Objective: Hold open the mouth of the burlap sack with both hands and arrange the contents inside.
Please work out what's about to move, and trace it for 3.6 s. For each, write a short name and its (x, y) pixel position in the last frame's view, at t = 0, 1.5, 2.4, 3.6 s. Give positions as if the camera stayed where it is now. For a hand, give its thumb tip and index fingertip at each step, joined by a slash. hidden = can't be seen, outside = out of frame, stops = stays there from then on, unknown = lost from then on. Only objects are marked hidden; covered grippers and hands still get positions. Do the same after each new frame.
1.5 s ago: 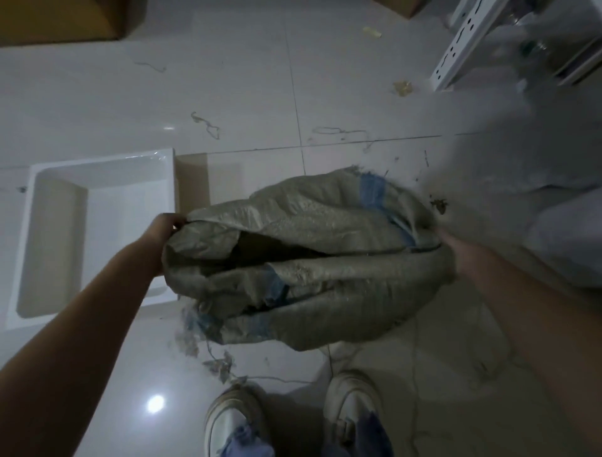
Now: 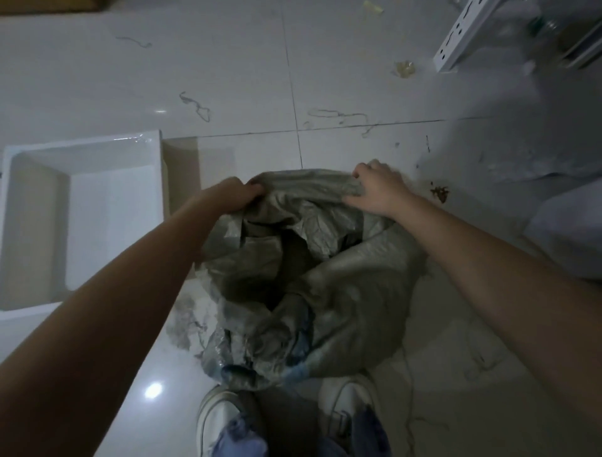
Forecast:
gray-green woven sack: (306, 275) (302, 255) (327, 219) (305, 216)
left hand: (264, 186)/(239, 191) (304, 310)/(290, 311) (296, 242)/(294, 187) (276, 239)/(261, 205)
right hand: (342, 195)/(354, 179) (346, 257)/(337, 255) (323, 264)/(319, 216) (311, 230)/(316, 199)

